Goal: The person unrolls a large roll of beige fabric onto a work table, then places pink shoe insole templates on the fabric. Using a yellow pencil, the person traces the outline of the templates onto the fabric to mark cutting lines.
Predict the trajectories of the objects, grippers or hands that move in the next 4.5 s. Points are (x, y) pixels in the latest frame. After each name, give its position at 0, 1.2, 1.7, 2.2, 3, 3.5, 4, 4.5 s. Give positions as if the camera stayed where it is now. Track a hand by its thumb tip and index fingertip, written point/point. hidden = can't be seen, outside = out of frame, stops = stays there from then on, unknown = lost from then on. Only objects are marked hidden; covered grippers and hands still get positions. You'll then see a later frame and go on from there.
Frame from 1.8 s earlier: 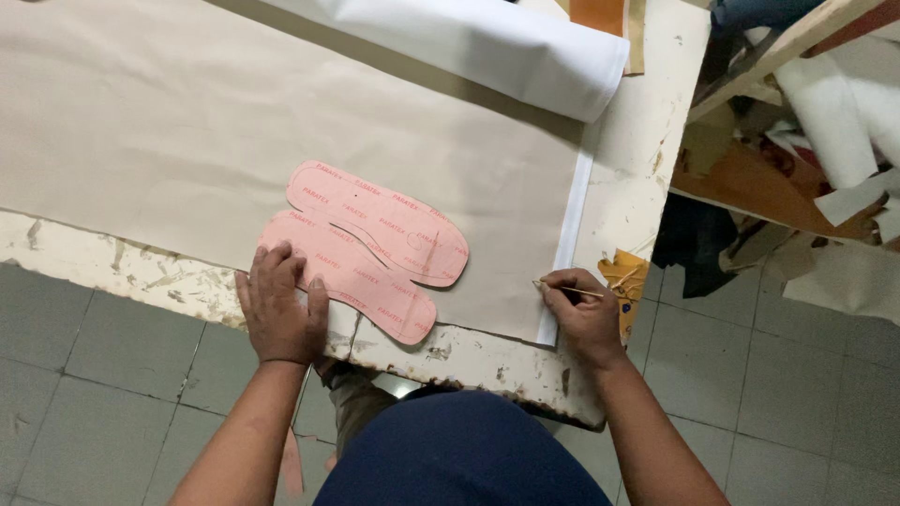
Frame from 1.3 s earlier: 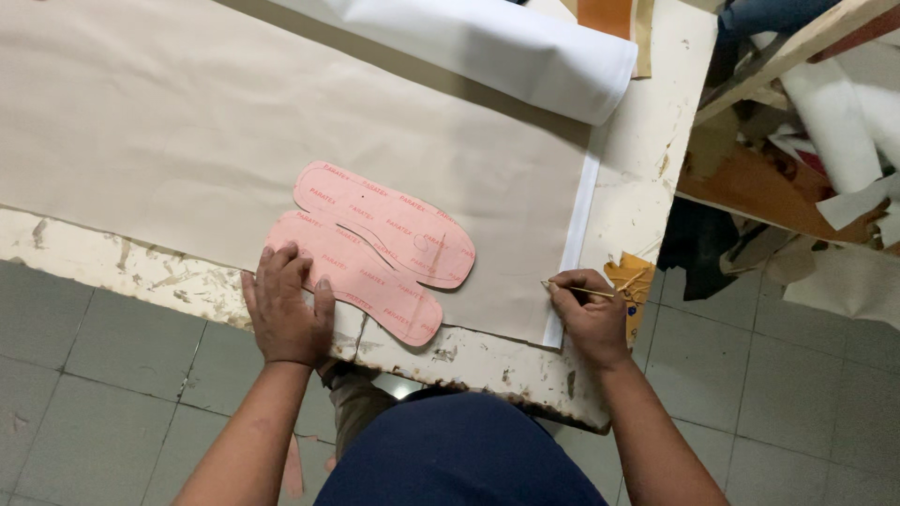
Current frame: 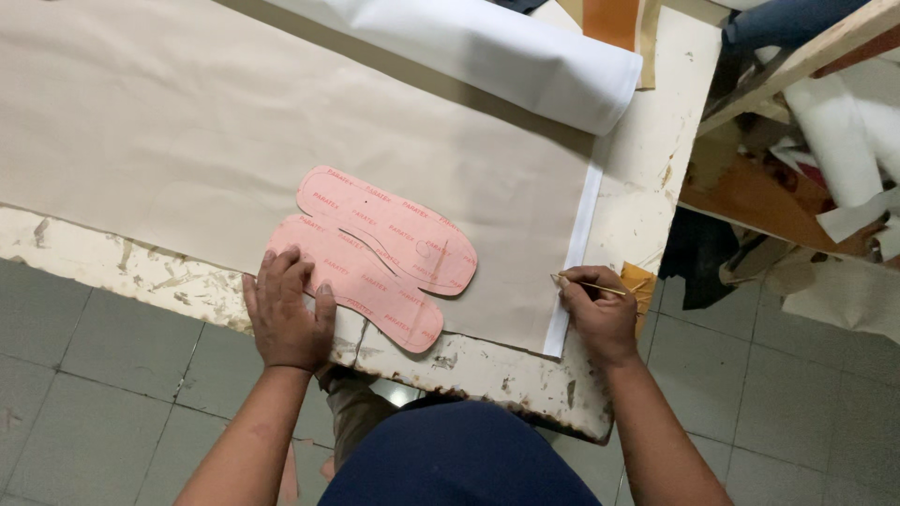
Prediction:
yellow pencil: (591, 285) (508, 298) (423, 257) (348, 221) (20, 69) (15, 65) (13, 73) outside
pink insole pair template: (373, 257) (373, 257) (402, 244) (233, 202) outside outside outside outside
left hand: (326, 289)/(309, 267) (332, 291)/(315, 259) (343, 305)/(337, 253) (117, 315)/(144, 296) outside outside outside outside
right hand: (565, 286)/(565, 280) (517, 284)/(506, 280) (478, 287)/(483, 285) (323, 231)/(330, 224) outside/(14, 88) outside/(6, 68) outside/(5, 85) outside

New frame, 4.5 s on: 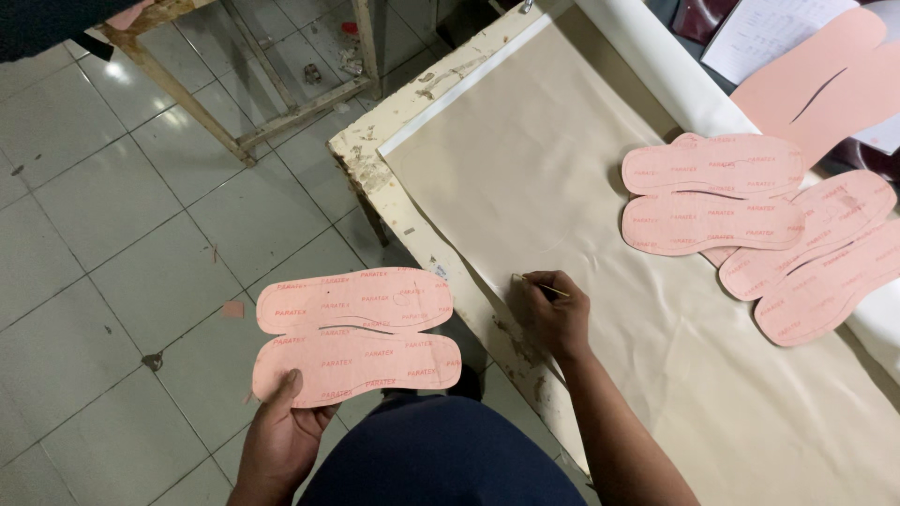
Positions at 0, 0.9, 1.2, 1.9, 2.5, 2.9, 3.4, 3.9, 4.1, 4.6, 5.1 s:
yellow pencil: (544, 287) (713, 416) (689, 410) (649, 453) (652, 468) outside outside outside outside outside outside
pink insole pair template: (357, 336) (387, 311) (415, 311) (432, 311) (454, 322) (494, 323) (529, 375) (546, 372) (551, 359) (551, 347) (530, 332)
left hand: (291, 370)/(309, 355) (324, 334)/(338, 314) (348, 325)/(360, 309) (369, 316)/(381, 305) (393, 314)/(407, 305) (438, 308)/(450, 300) (481, 375)/(486, 356) (502, 376)/(505, 357) (511, 365)/(513, 350) (514, 356)/(510, 344) (494, 341)/(496, 328)
right hand: (530, 284)/(530, 280) (693, 396)/(697, 397) (668, 392)/(674, 394) (626, 432)/(629, 431) (632, 450)/(635, 449) outside outside outside outside outside outside

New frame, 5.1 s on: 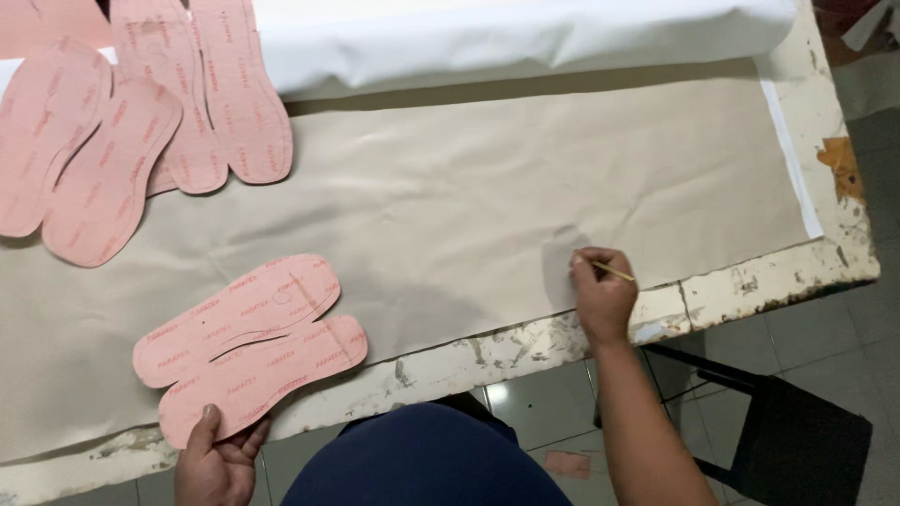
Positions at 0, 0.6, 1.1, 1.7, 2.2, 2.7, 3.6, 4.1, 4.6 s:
yellow pencil: (606, 267) (652, 232) (680, 287) (662, 288) (676, 281) (675, 238) (601, 239) (479, 148) outside
pink insole pair template: (250, 349) (235, 353) (231, 355) (223, 355) (221, 358) (225, 361) (252, 347) (270, 311) outside
left hand: (208, 410)/(216, 389) (196, 409)/(202, 394) (193, 408)/(200, 390) (192, 404)/(192, 385) (191, 404)/(192, 385) (193, 405)/(193, 388) (202, 405)/(210, 386) (186, 375)/(211, 354) (63, 437)/(81, 430)
right hand: (575, 259)/(581, 257) (630, 222)/(636, 223) (655, 273)/(664, 273) (642, 277)/(646, 277) (651, 269)/(658, 270) (650, 228)/(656, 227) (601, 221)/(579, 222) (366, 309)/(361, 309) (222, 2)/outside

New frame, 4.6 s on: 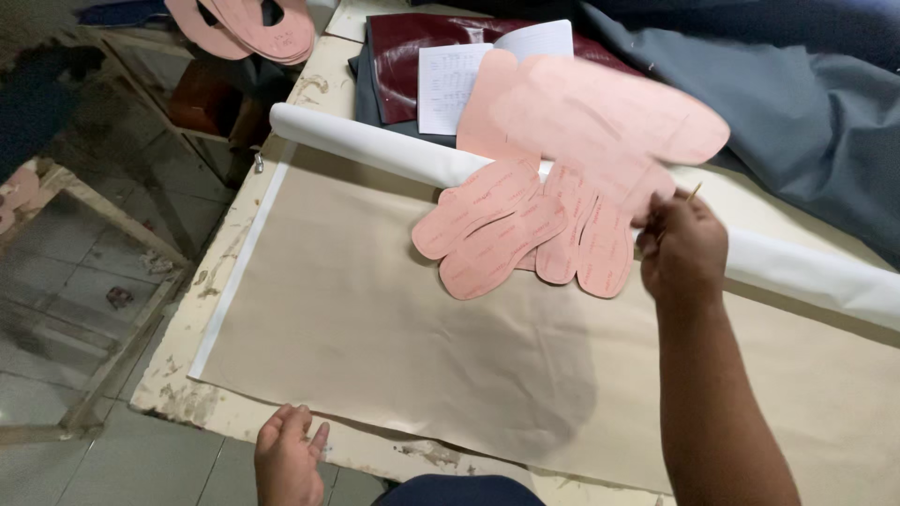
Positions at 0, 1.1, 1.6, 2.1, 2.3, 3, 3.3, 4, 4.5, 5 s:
yellow pencil: (690, 197) outside hidden hidden hidden (551, 345) (495, 360) hidden hidden hidden
pink insole pair template: (607, 129) hidden hidden hidden (634, 111) stops
pink insole pair template: (488, 225) (488, 225) (488, 225) (488, 225) (488, 225) (481, 281) (471, 281) (471, 289) (558, 439) (563, 401)
pink insole pair template: (527, 259) (527, 259) (527, 259) (527, 259) (527, 259) (527, 259) (527, 259) (531, 242) (510, 310) (510, 310)
pink insole pair template: (586, 232) (586, 232) (586, 232) (586, 232) (586, 232) (586, 232) (586, 232) (550, 320) (583, 386) (584, 401)
roll of beige fabric: (591, 330) (571, 326) (538, 380) (539, 379) (564, 369) (564, 369) (564, 369) (564, 369) (564, 369) (580, 372)
left hand: (299, 410)/(301, 409) (276, 391)/(276, 401) (252, 466)/(259, 480) (297, 453)/(259, 421) (329, 449)/(310, 403) (309, 423)/(314, 400) (313, 410)/(316, 388) (416, 296)/(416, 279) (390, 334)/(400, 337) (428, 283)/(443, 249)
right hand: (660, 198)/(659, 193) (795, 490)/(795, 505) (766, 490)/(772, 500) (754, 499)/(758, 505) (753, 500)/(761, 505) (508, 333)/(532, 332) (483, 348)/(494, 341) (567, 369)/(582, 367) (633, 457)/(633, 452) (630, 397)/(655, 395)

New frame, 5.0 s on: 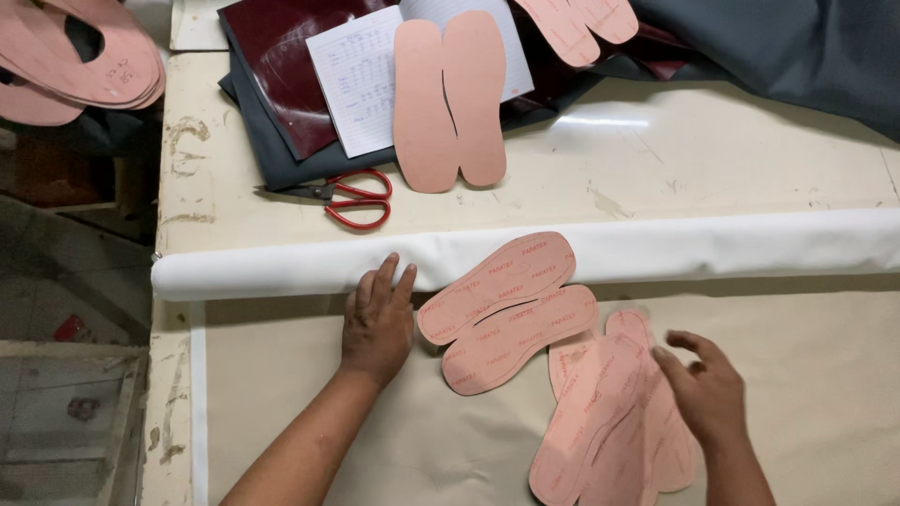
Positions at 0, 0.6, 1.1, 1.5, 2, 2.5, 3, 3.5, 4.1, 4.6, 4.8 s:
yellow pencil: hidden hidden (715, 344) (680, 348) (653, 488) (502, 428) (488, 398) (473, 402) stops
pink insole pair template: (598, 422) (598, 422) (598, 422) (598, 422) (608, 429) (439, 406) (335, 409) (299, 419) stops
pink insole pair template: (506, 312) (550, 364) (627, 264) (609, 233) stops
roll of beige fabric: (605, 372) (579, 327) (569, 310) (552, 305) stops
left hand: (406, 311)/(410, 270) (397, 224)/(402, 206) (404, 184)/(393, 153) (349, 373)/(333, 339) (308, 477)/(282, 441) (290, 472)/(277, 434) (295, 447)/(277, 399) (275, 455)/(249, 422) stops
right hand: (652, 356)/(673, 341) (638, 356)/(631, 354) (674, 320)/(679, 318) (673, 345)/(683, 337) (608, 481)/(652, 472) (458, 433)/(457, 437) (453, 422)/(485, 384) (446, 419)/(459, 375) (447, 415)/(459, 371) (444, 420)/(457, 378) (443, 421)/(456, 381)

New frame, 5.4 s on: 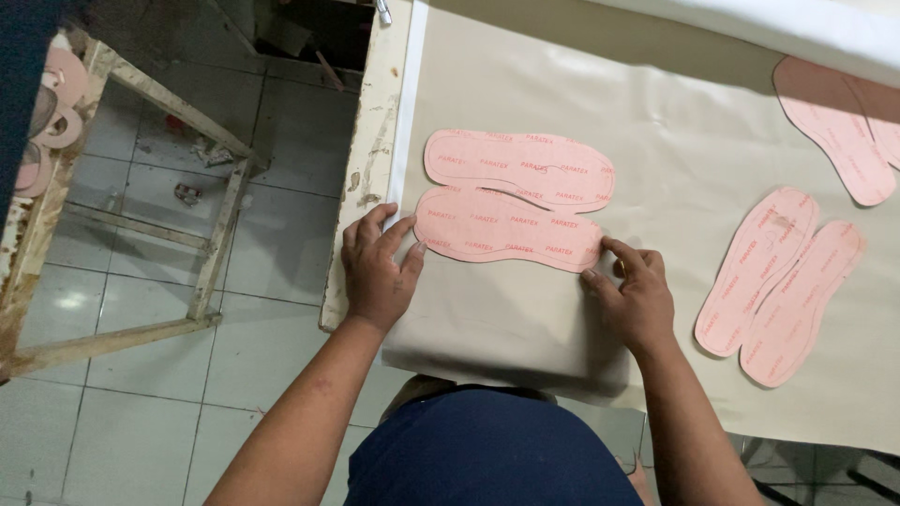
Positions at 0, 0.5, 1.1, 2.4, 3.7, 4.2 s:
yellow pencil: (620, 267) (619, 268) (618, 267) hidden (608, 137) (601, 218)
pink insole pair template: (515, 198) (514, 199) (516, 198) (535, 193) (523, 204) (517, 203)
left hand: (422, 251)/(414, 221) (422, 253)/(413, 223) (425, 250)/(425, 225) (542, 279)/(543, 260) (510, 272)/(535, 206) (500, 267)/(534, 204)
right hand: (586, 275)/(606, 242) (585, 276)/(605, 244) (586, 275)/(606, 242) (440, 235)/(437, 233) (605, 136)/(606, 136) (602, 221)/(602, 213)

